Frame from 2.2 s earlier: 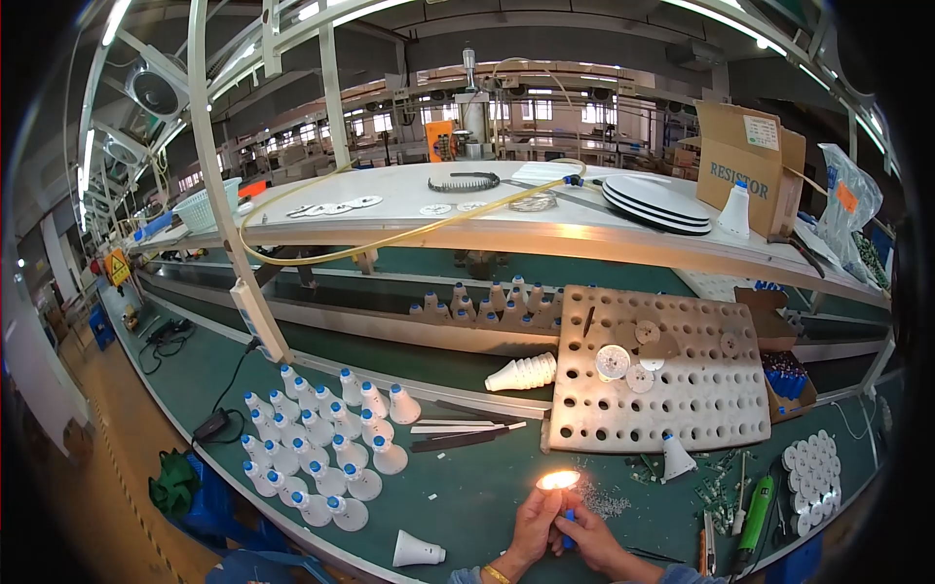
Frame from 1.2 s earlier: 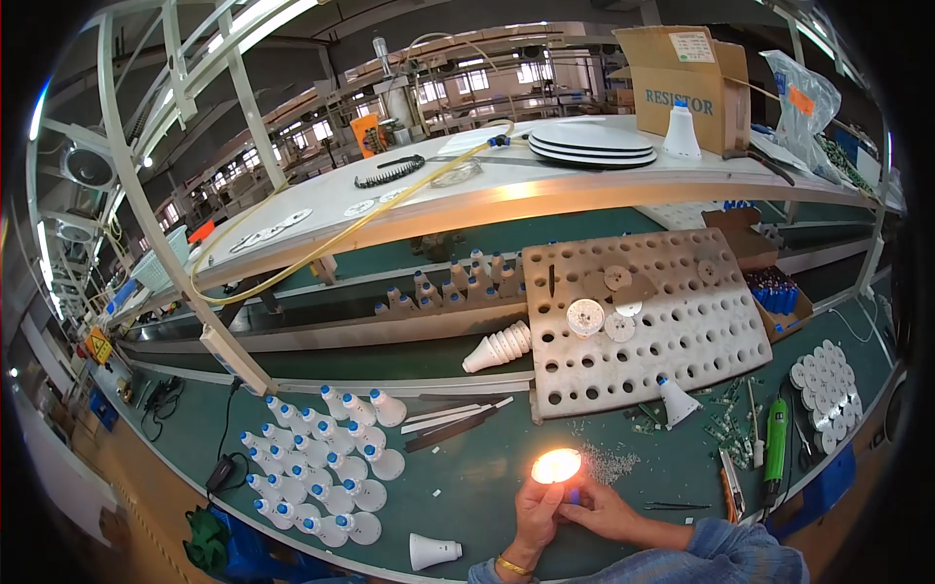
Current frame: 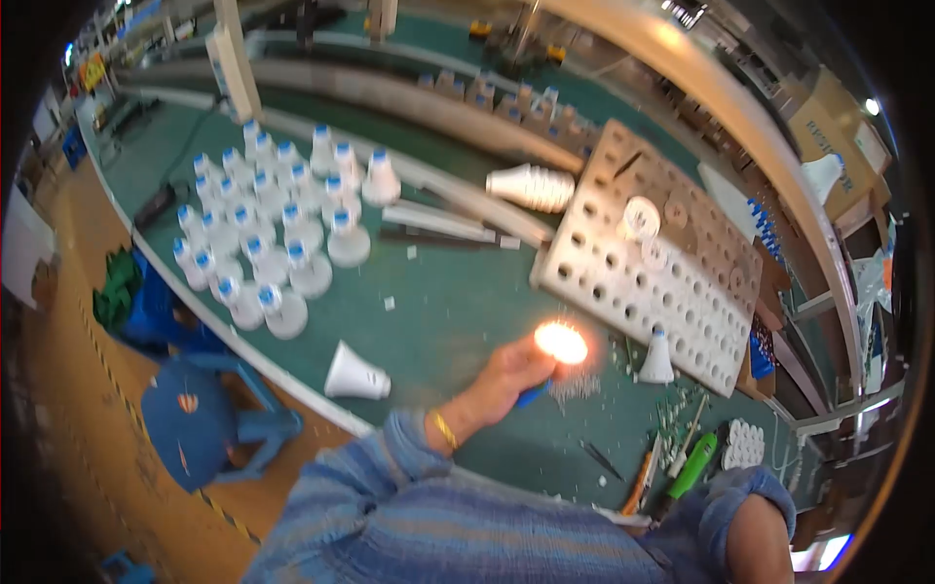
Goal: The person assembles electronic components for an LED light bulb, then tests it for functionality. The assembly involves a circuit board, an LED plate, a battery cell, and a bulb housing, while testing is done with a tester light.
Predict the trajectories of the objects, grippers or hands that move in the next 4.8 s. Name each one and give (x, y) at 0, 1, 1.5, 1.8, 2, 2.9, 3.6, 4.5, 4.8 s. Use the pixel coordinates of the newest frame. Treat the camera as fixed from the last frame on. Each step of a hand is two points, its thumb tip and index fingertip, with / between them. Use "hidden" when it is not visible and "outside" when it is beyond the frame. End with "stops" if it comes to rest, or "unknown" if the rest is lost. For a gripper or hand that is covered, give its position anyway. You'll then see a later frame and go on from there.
left hand: (552, 360)/(568, 350) (561, 361)/(571, 357) (559, 363)/(572, 355) (558, 369)/(578, 362) (554, 361)/(573, 358) (561, 387)/(568, 372) (553, 371)/(558, 347) (532, 361)/(550, 354) (551, 375)/(559, 366)

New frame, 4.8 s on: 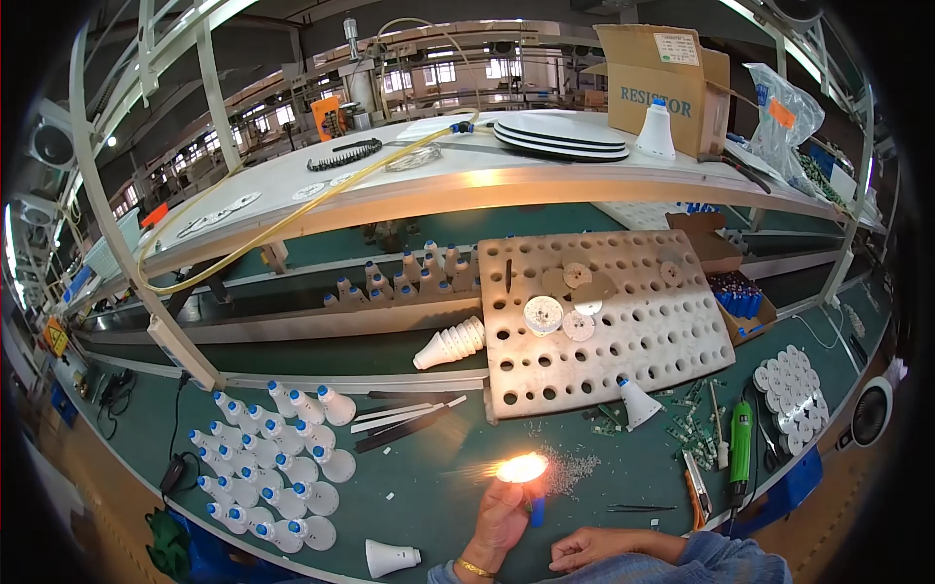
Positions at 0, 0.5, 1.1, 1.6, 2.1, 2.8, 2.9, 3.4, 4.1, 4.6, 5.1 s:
round white LED plate with attached circuit board and blue battery: (522, 472) (527, 469) (525, 470) (543, 494) (537, 495) (543, 497) (543, 500) (544, 507) (538, 504) stops
left hand: (534, 485)/(539, 474) (529, 489)/(535, 470) (525, 493)/(530, 468) (540, 510)/(547, 499) (534, 506)/(542, 502) (537, 513)/(548, 506) (535, 513)/(547, 506) (537, 512)/(555, 505) (535, 515)/(547, 505) (539, 513)/(549, 511) (534, 523)/(541, 519)
right hand: (552, 567)/(564, 573) (552, 565)/(562, 571) (561, 571)/(565, 570) (575, 532)/(576, 509) (546, 534)/(547, 516) (554, 509)/(553, 518) (554, 509)/(554, 520) (553, 513)/(556, 526) (552, 522)/(556, 526) (551, 528)/(557, 525) (552, 530)/(554, 524)

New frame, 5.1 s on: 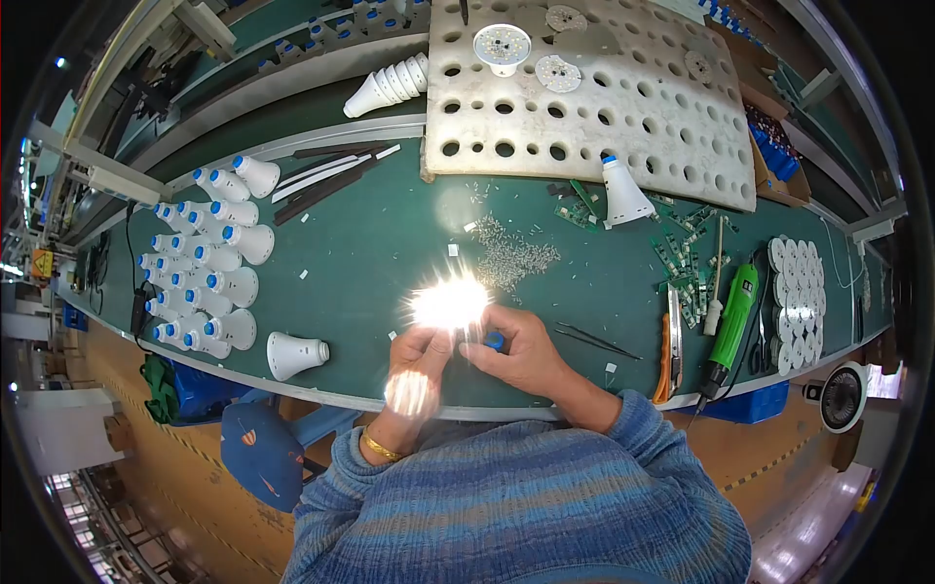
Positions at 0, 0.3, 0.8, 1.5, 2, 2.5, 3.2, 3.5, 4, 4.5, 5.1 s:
round white LED plate with attached circuit board and blue battery: (451, 305) (454, 307) (454, 315) (437, 339) (439, 352) (463, 315) (448, 322) stops
left hand: (446, 330)/(459, 325) (447, 327)/(459, 305) (451, 336)/(459, 314) (419, 323)/(442, 319) (423, 337)/(442, 326) (398, 328)/(424, 349) (438, 341)/(438, 359) (445, 347)/(445, 349) stops
right hand: (465, 348)/(471, 338) (464, 351)/(469, 338) (462, 356)/(464, 338) (462, 377)/(449, 355) (459, 381)/(448, 364) (473, 337)/(463, 340) (465, 343)/(452, 339) (463, 342)/(457, 343) (464, 342)/(453, 335) (459, 349)/(447, 327) (459, 346)/(448, 327)

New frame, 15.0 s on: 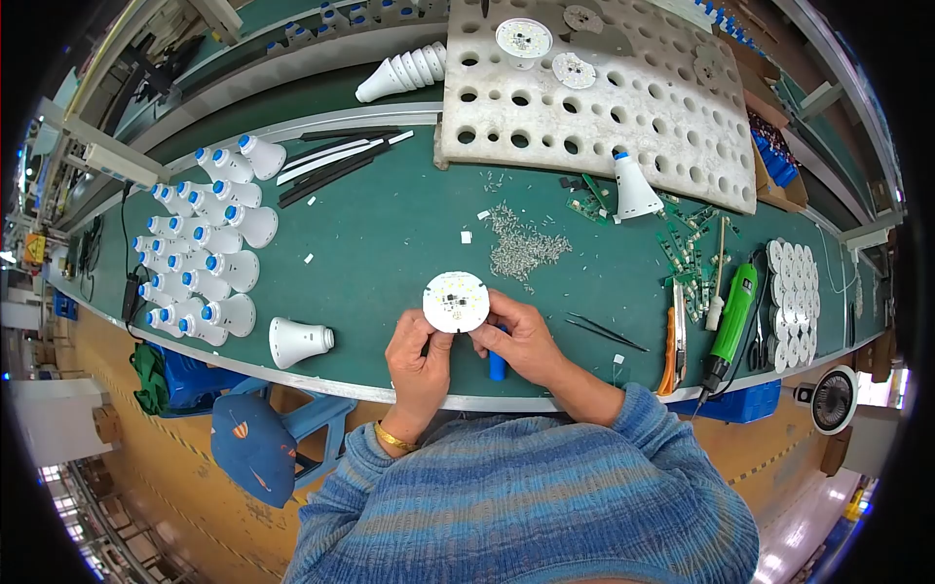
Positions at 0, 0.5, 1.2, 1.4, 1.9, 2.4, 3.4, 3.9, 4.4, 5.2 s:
round white LED plate with attached circuit board and blue battery: (456, 304) (455, 307) (459, 320) (459, 321) (461, 319) (459, 314) (455, 307) (445, 296) (441, 296) (380, 241)
left hand: (453, 323)/(450, 320) (449, 323)/(447, 320) (443, 325)/(444, 317) (444, 325)/(445, 317) (448, 323)/(445, 314) (448, 323)/(446, 312) (449, 322)/(446, 314) (440, 320)/(438, 317) (437, 320)/(436, 318) (380, 265)/(381, 262)
right hand: (470, 328)/(459, 313) (469, 337)/(458, 315) (482, 327)/(478, 330) (481, 329)/(481, 333) (482, 327)/(487, 335) (482, 327)/(478, 330) (493, 319)/(474, 308) (481, 338)/(463, 299) (472, 342)/(461, 299) (472, 344)/(457, 301)

